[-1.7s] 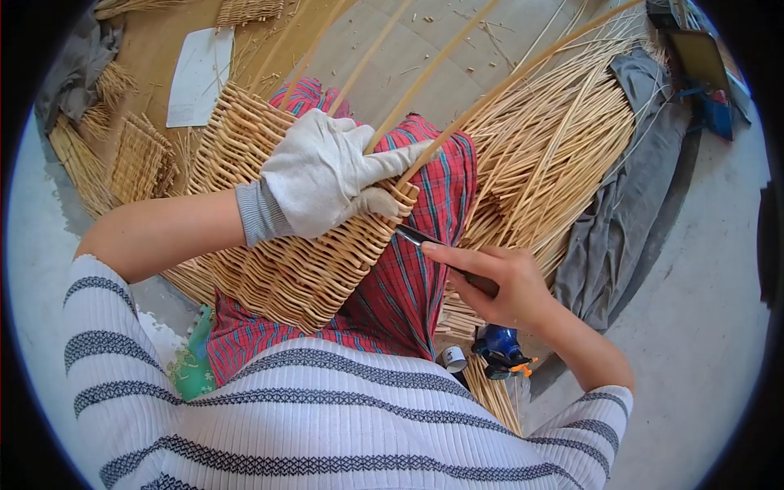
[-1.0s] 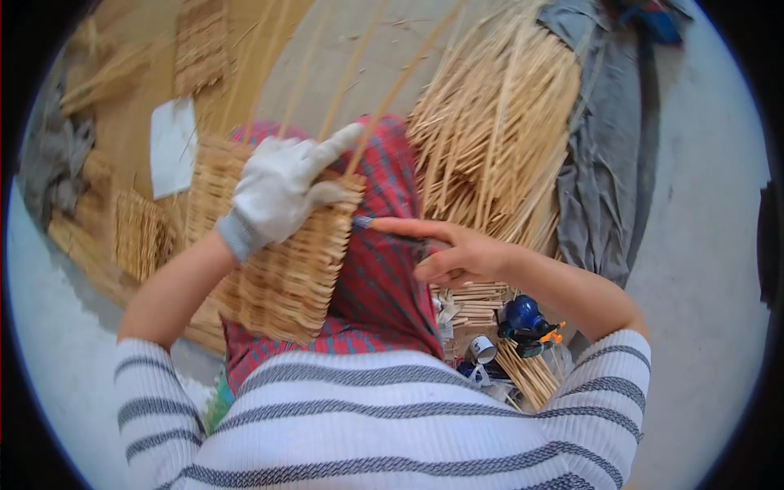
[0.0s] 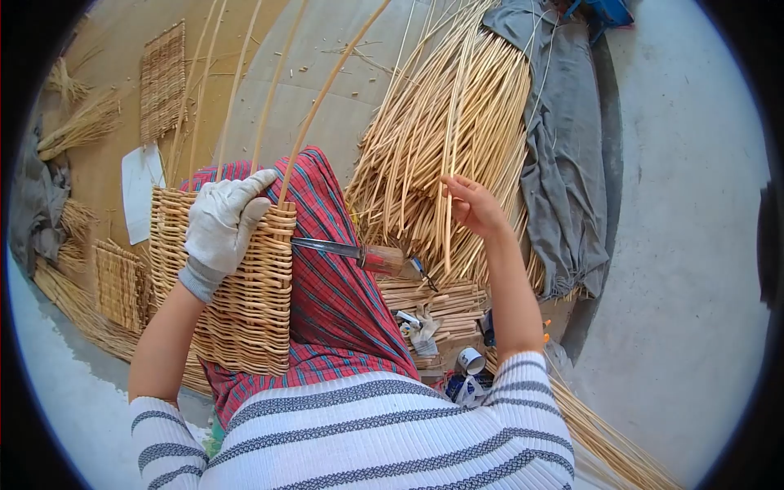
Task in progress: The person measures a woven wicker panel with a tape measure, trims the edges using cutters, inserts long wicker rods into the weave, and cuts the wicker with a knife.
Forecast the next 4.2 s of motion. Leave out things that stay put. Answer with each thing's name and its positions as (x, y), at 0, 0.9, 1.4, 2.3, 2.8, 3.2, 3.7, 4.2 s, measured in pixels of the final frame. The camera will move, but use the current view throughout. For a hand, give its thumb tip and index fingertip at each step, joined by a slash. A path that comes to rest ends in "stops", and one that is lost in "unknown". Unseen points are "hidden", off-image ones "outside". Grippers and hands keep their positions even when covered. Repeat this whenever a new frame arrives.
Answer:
knife with wooden handle: (355, 254) (354, 257) (346, 251) (359, 252) (371, 251) (440, 281) (363, 299) (353, 277)
long wicker rod: (452, 141) (476, 271) (472, 276) (463, 251) (476, 280) (449, 259) (447, 265) (433, 256)
left hand: (268, 200)/(269, 173) (279, 204)/(280, 171) (286, 200)/(285, 165) (284, 191)/(284, 169) (281, 191)/(281, 171) (269, 193)/(269, 167) (280, 226)/(280, 175) (292, 246)/(296, 174)
right hand: (448, 182)/(442, 180) (402, 251)/(408, 249) (350, 242)/(328, 236) (365, 227)/(342, 237) (365, 270)/(370, 253) (436, 300)/(440, 287) (378, 324)/(354, 295) (382, 287)/(344, 278)

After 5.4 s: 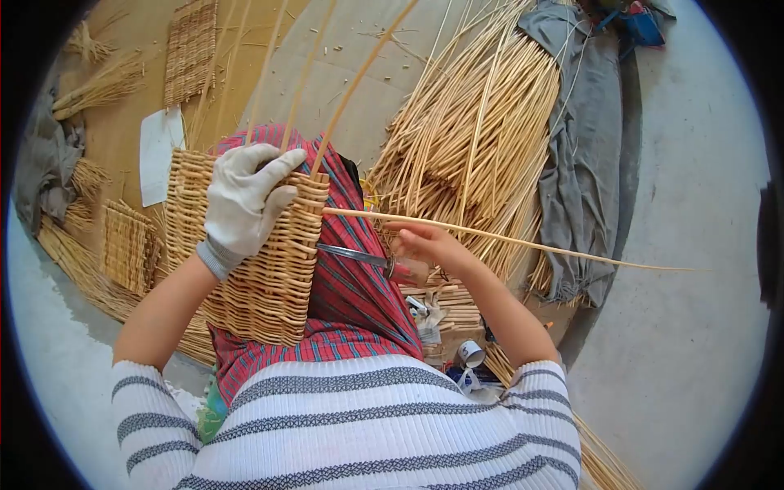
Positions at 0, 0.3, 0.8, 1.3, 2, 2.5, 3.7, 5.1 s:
woven wicker panel with long stakes: (247, 245) (249, 239) (252, 248) (243, 255) (246, 237) (248, 254) (238, 264) (240, 242)
knife with wooden handle: (380, 262) (378, 260) (382, 263) (378, 271) (371, 259) (369, 266) (369, 309) (355, 283)
long wicker rod: (502, 239) (496, 231) (501, 236) (479, 251) (469, 248) (488, 265) (459, 277) (459, 251)
long wicker rod: hidden hidden (532, 234) (512, 322) (500, 293) (522, 313) (468, 310) (476, 290)
left hand: (296, 190)/(298, 153) (288, 182)/(288, 150) (289, 179)/(292, 150) (293, 186)/(298, 156) (312, 201)/(315, 148) (308, 197)/(305, 150) (303, 260)/(295, 184) (304, 248)/(309, 181)
right hand: (406, 228)/(392, 217) (417, 178)/(422, 179) (450, 284)/(457, 271) (422, 280)/(437, 279) (382, 248)/(357, 245) (369, 268)/(351, 245) (387, 335)/(360, 307) (372, 304)/(343, 276)

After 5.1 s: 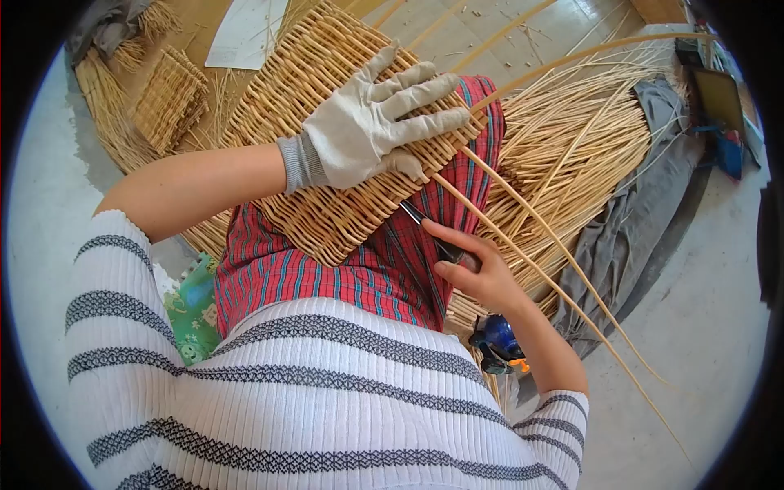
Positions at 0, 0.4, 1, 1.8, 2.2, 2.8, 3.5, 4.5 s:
woven wicker panel with long stakes: (345, 135) (364, 141) (379, 114) (382, 127) (353, 129) (351, 121) (352, 134) (349, 119)
knife with wooden handle: (437, 236) (459, 222) (459, 223) (464, 226) (474, 228) (472, 233) (463, 221) (350, 261)
long wicker rod: (570, 257) (603, 246) (603, 217) (608, 232) (597, 233) (593, 225) (591, 241) (585, 220)
long wicker rod: (567, 298) (592, 271) (601, 245) (603, 264) (591, 268) (588, 264) (577, 271) (580, 258)
long wicker rod: hidden hidden (525, 148) (606, 250) (562, 322) (555, 319) (548, 303) (560, 299)
left hand: (413, 177)/(463, 116) (434, 134)/(473, 87) (419, 119)/(457, 87) (430, 117)/(468, 89) stops
right hand: (443, 265)/(428, 223) (516, 217)/(469, 196) (490, 165)/(497, 167) (547, 271)/(548, 260) (513, 261)/(531, 265) (478, 233)/(466, 207) (465, 224)/(452, 197) (446, 197)/(454, 202)

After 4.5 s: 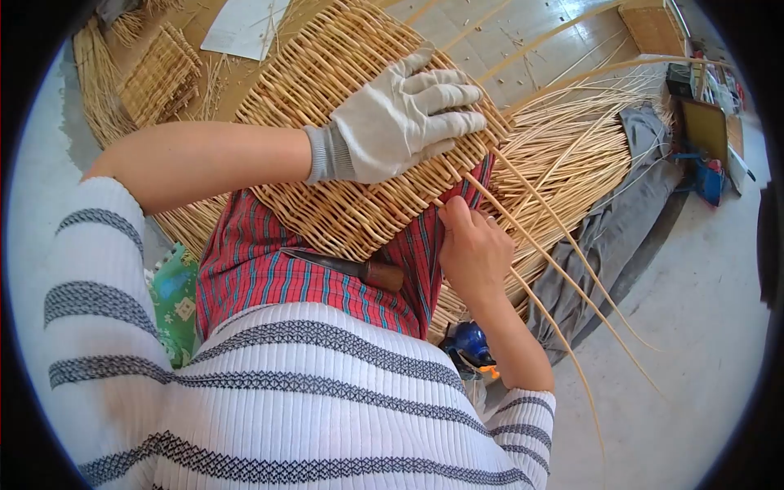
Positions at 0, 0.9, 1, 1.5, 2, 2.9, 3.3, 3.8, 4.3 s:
woven wicker panel with long stakes: (365, 129) (365, 142) (363, 153) (361, 154) (365, 153) (375, 149) (383, 141) (383, 136) (433, 168)
knife with wooden handle: (349, 268) (353, 271) (378, 279) (445, 268) (446, 269) (437, 263) (442, 248) (449, 239) (463, 267)
long wicker rod: (576, 247) (584, 258) (579, 258) (578, 262) (578, 256) (579, 252) (582, 221) (586, 227) (580, 236)
long wicker rod: (568, 279) (573, 281) (565, 278) (567, 284) (567, 281) (567, 279) (573, 250) (574, 257) (566, 257)
long wicker rod: (545, 312) (558, 297) (555, 301) (556, 306) (558, 306) (556, 299) (559, 270) (563, 280) (557, 276)
left hand: (443, 138)/(481, 118) (427, 164)/(467, 147) (418, 173)/(464, 150) (421, 180)/(470, 142) (423, 183)/(468, 145) (422, 208)/(474, 146) (429, 194)/(475, 130) (429, 190)/(477, 130) (431, 193)/(456, 128)
right hand: (446, 213)/(454, 219) (371, 293)/(379, 259) (392, 300)/(399, 268) (449, 294)/(447, 266) (445, 294)/(444, 266) (440, 281)/(438, 256) (442, 268)/(441, 239) (449, 251)/(436, 225) (507, 258)/(455, 246)

